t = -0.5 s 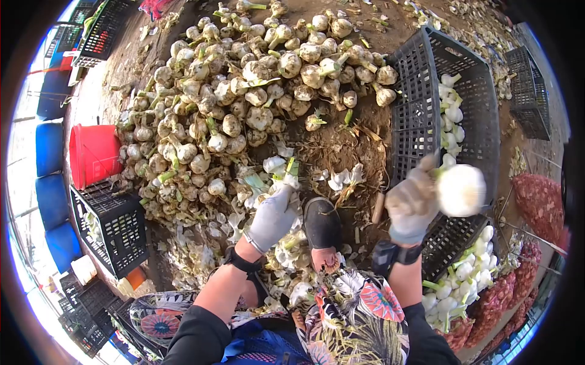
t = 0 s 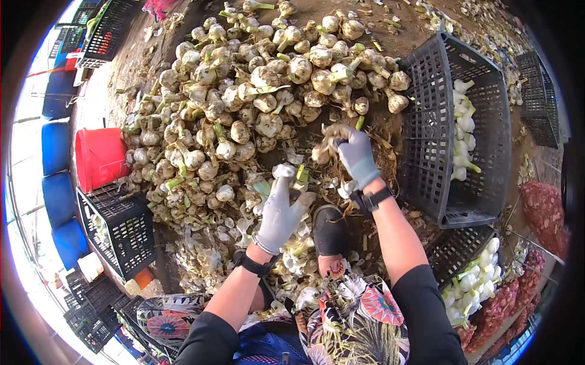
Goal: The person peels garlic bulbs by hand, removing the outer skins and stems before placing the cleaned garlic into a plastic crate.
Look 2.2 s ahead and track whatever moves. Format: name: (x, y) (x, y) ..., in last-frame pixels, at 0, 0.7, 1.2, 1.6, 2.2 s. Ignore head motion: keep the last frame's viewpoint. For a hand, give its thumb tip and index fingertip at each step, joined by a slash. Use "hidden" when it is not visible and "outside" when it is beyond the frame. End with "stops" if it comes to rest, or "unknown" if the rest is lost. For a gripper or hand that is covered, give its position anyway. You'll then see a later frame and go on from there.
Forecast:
dirty garlic bulb with green stem: (323, 152) (322, 196) (320, 203) (328, 202) (326, 196)
left hand: (307, 193)/(295, 175) (316, 196)/(323, 182) (314, 198)/(323, 186) (318, 202)/(330, 195) (325, 194)/(330, 185)
right hand: (333, 144)/(324, 132) (332, 192)/(330, 189) (345, 200)/(334, 186) (339, 205)/(339, 194) (327, 208)/(332, 190)

